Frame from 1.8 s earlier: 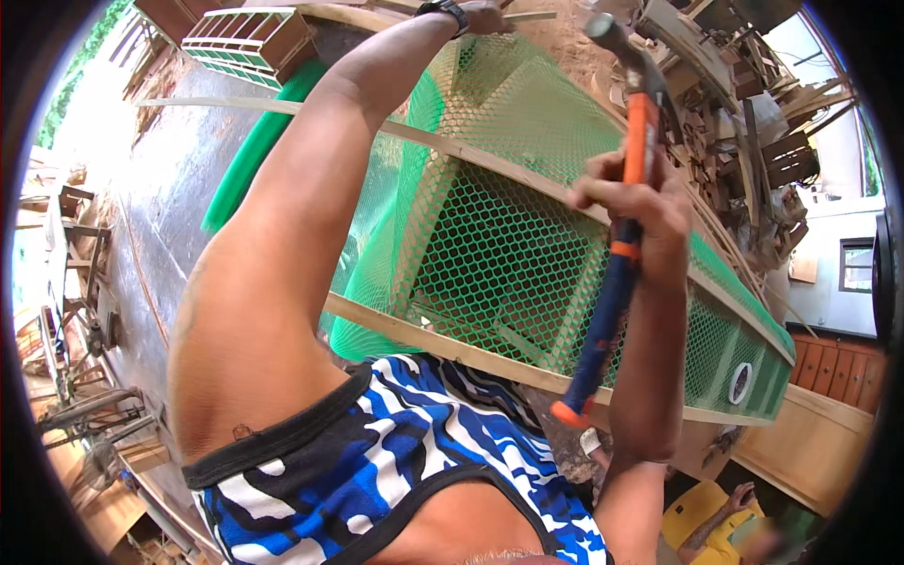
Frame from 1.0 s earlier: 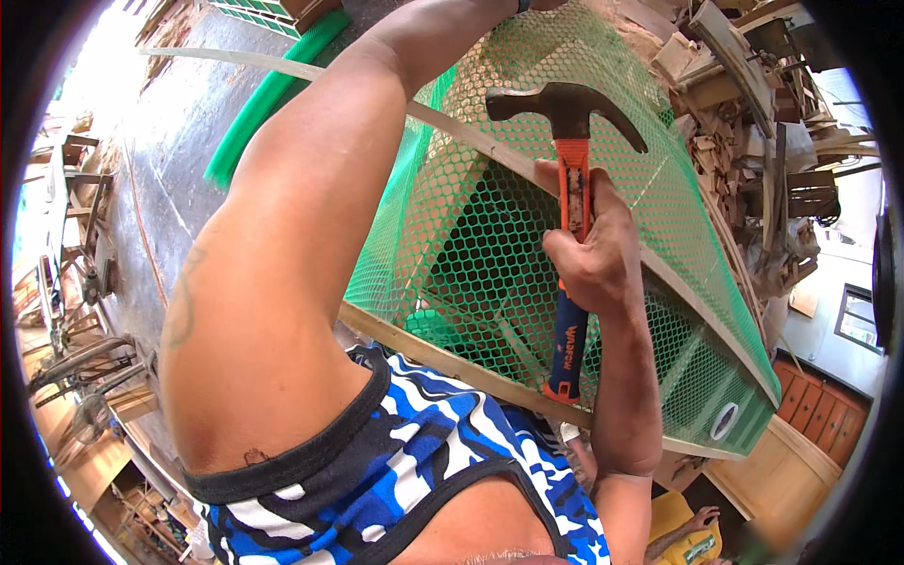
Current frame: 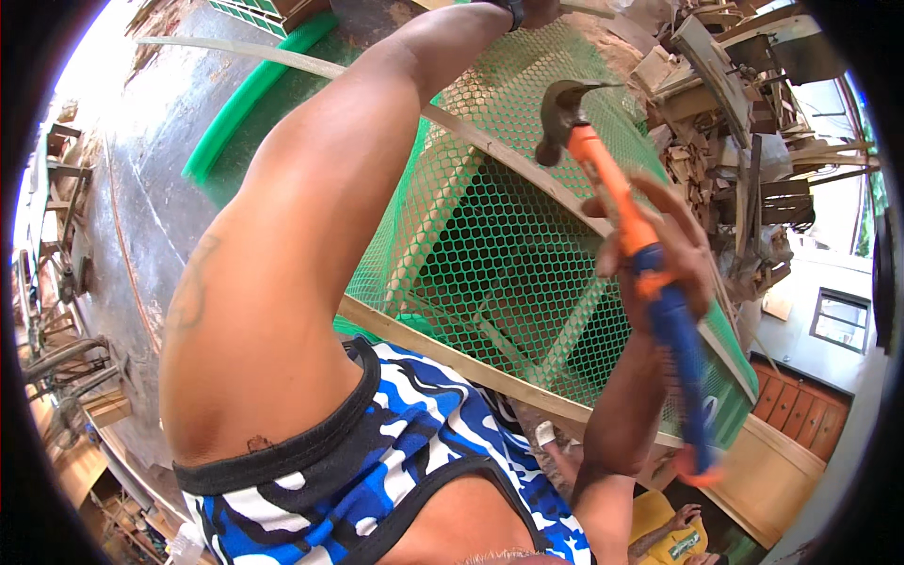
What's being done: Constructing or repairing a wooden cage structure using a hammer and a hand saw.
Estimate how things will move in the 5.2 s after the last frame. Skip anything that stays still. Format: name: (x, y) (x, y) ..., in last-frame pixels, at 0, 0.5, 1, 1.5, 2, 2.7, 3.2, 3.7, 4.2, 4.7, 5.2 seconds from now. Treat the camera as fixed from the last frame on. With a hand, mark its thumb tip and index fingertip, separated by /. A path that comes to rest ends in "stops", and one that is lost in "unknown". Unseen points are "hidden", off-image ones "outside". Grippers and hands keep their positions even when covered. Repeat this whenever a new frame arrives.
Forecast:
claw hammer with orange and blue handle: (643, 254) (681, 168) (524, 72) (504, 61) (556, 60) (632, 90) (625, 56) (618, 56) (632, 75) (708, 126) (655, 208)
short wooden stick: (582, 7) (579, 10) (577, 11) (575, 11) (572, 12) (582, 8) (586, 12) (583, 8) (587, 4) outside (494, 101)
left hand: (569, 13)/(553, 10) (549, 4)/(543, 4) (427, 4)/(431, 10) (537, 29)/(526, 32) (546, 2)/outside (565, 7)/(556, 3) (564, 10)/(555, 5) (561, 9)/(555, 4) (561, 5)/outside (498, 82)/(512, 83) (508, 180)/(522, 168)
right hand: (669, 267)/(637, 188) (591, 109)/(613, 114) (447, 44)/(477, 69) (421, 51)/(435, 82) (471, 65)/(474, 84) (610, 71)/(578, 79) (593, 22)/(597, 82) (583, 24)/(591, 87) (593, 49)/(593, 103) (739, 78)/(703, 118) (803, 151)/(768, 185)

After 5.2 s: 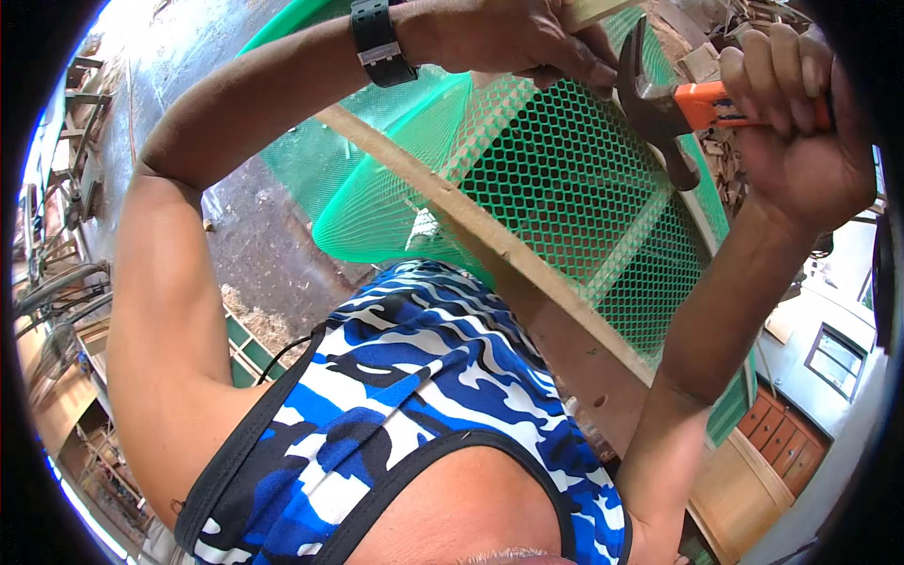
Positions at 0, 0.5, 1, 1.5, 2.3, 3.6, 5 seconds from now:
claw hammer with orange and blue handle: (742, 106) (747, 172) (773, 225) (755, 221) (793, 276) (629, 164) (636, 155)
short wooden stick: (593, 10) outside (680, 40) (586, 29) outside outside hidden
left hand: (598, 77)/(608, 76) (572, 58)/(574, 54) (666, 179)/(659, 163) (632, 98)/(634, 88) (566, 33)/(558, 27) (554, 35)/(545, 25) outside

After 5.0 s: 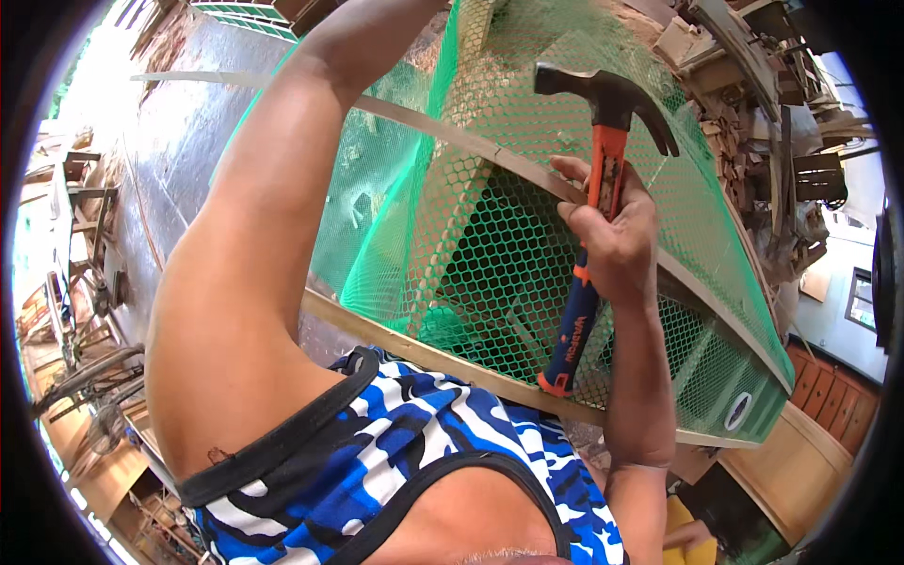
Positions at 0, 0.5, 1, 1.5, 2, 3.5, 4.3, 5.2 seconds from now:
claw hammer with orange and blue handle: (596, 226) (603, 224) (605, 226) (608, 214) (611, 215) (587, 245) (574, 243) (572, 241)
right hand: (577, 201)/(576, 163) (576, 216)/(579, 168) (585, 235)/(593, 178) (587, 241)/(592, 175) (589, 249)/(591, 181) (581, 342)/(576, 268) (570, 314)/(565, 244) (578, 295)/(570, 255)

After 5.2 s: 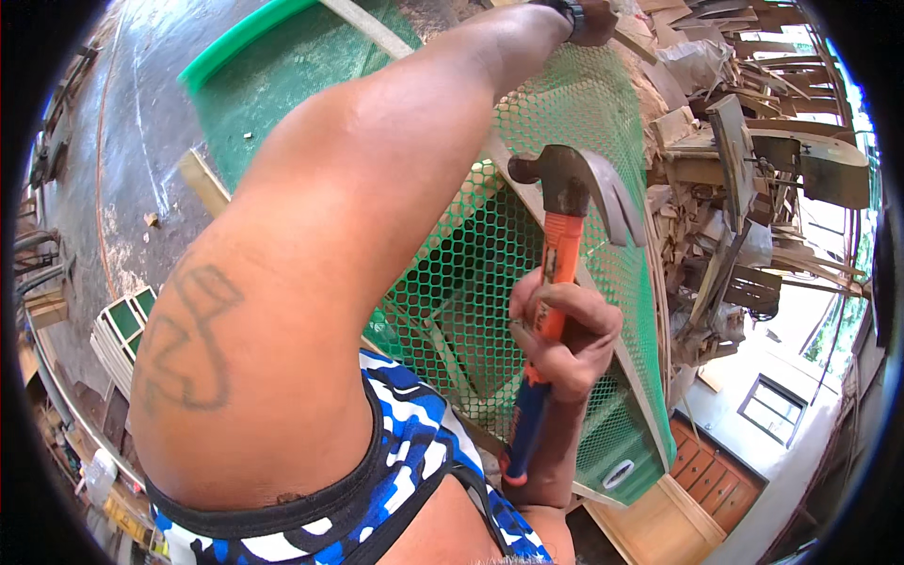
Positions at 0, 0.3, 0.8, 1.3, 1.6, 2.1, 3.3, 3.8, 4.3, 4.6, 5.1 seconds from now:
claw hammer with orange and blue handle: (551, 304) (565, 303) (622, 441) (578, 468) (536, 454) (536, 431) (477, 543) outside (443, 563) (490, 558) (538, 523)
short wooden stick: (631, 45) (636, 55) (633, 12) (548, 67) (513, 51) (522, 66) (458, 424) (565, 509) (616, 479) (615, 483) (595, 499)
left hand: (609, 31)/(600, 27) (597, 21)/(595, 17) (594, 8)/(584, 11) (508, 81)/(483, 59) (469, 90)/(443, 56) (452, 92)/(433, 67) (444, 435)/(440, 418) (565, 507)/(576, 506) (612, 477)/(622, 471) (613, 481)/(621, 477) (595, 498)/(602, 500)
right hand: (536, 355)/(547, 319) (529, 340)/(527, 309) (594, 354)/(654, 288) (584, 348)/(649, 279) (565, 314)/(623, 243) (537, 299)/(590, 227) (486, 505)/(498, 499) (435, 539)/(448, 542) (443, 544)/(447, 549) (483, 539)/(489, 544) (543, 496)/(543, 493)

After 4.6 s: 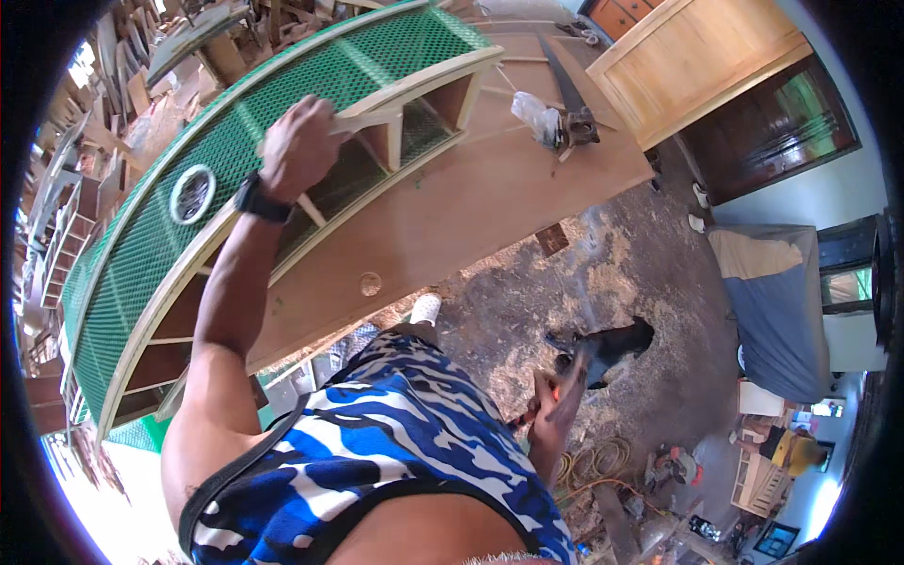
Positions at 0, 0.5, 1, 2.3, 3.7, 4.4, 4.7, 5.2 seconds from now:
claw hammer with orange and blue handle: (551, 395) (572, 248) (610, 171) (614, 109) (611, 110) (611, 110) (611, 110) hidden
short wooden stick: (359, 123) (362, 168) hidden (618, 214) (648, 232) (699, 286) (730, 326) (800, 465)
hand saw: (568, 96) (568, 96) (568, 96) (568, 96) (633, 12) (653, 3) (688, 39) (785, 185)
left hand: (344, 133)/(328, 123) (348, 171)/(341, 158) (470, 152)/(456, 141) (619, 220)/(616, 225) (657, 237)/(652, 247) (646, 242)/(647, 249) (728, 299)/(714, 287) (817, 413)/(794, 440)
right hand: (539, 376)/(579, 355) (550, 218)/(548, 217) (584, 140)/(581, 150) (606, 117)/(607, 119) (632, 15)/(622, 11) (641, 29)/(622, 30) (661, 74)/(649, 73) (721, 136)/(704, 141)

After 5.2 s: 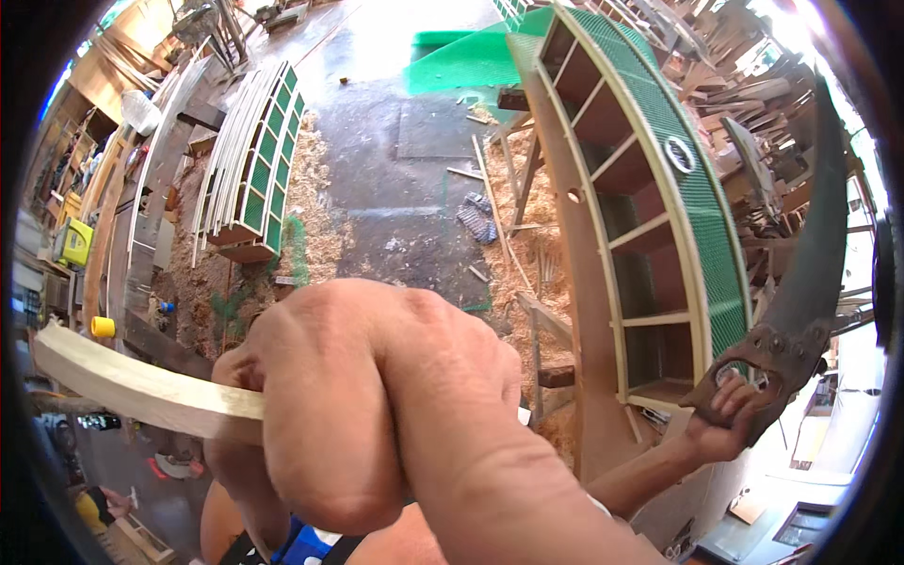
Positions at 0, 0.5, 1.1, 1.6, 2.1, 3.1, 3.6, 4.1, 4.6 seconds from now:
short wooden stick: (162, 393) outside outside (632, 40) hidden hidden (574, 13) (589, 24) (597, 32)
hand saw: (798, 290) (661, 44) outside outside outside outside (505, 12) (463, 18) (444, 14)
left hand: outside/(271, 452) outside outside (621, 46)/(618, 47) (621, 42)/(614, 45) (629, 45)/(625, 49) (565, 12)/(565, 15) (578, 28)/(575, 33) (586, 36)/(588, 43)
right hand: (761, 389)/(746, 384) (667, 104)/(655, 114) (562, 17)/(555, 21) outside outside outside outside/(448, 1) (403, 3)/(399, 9) (385, 6)/(398, 13)

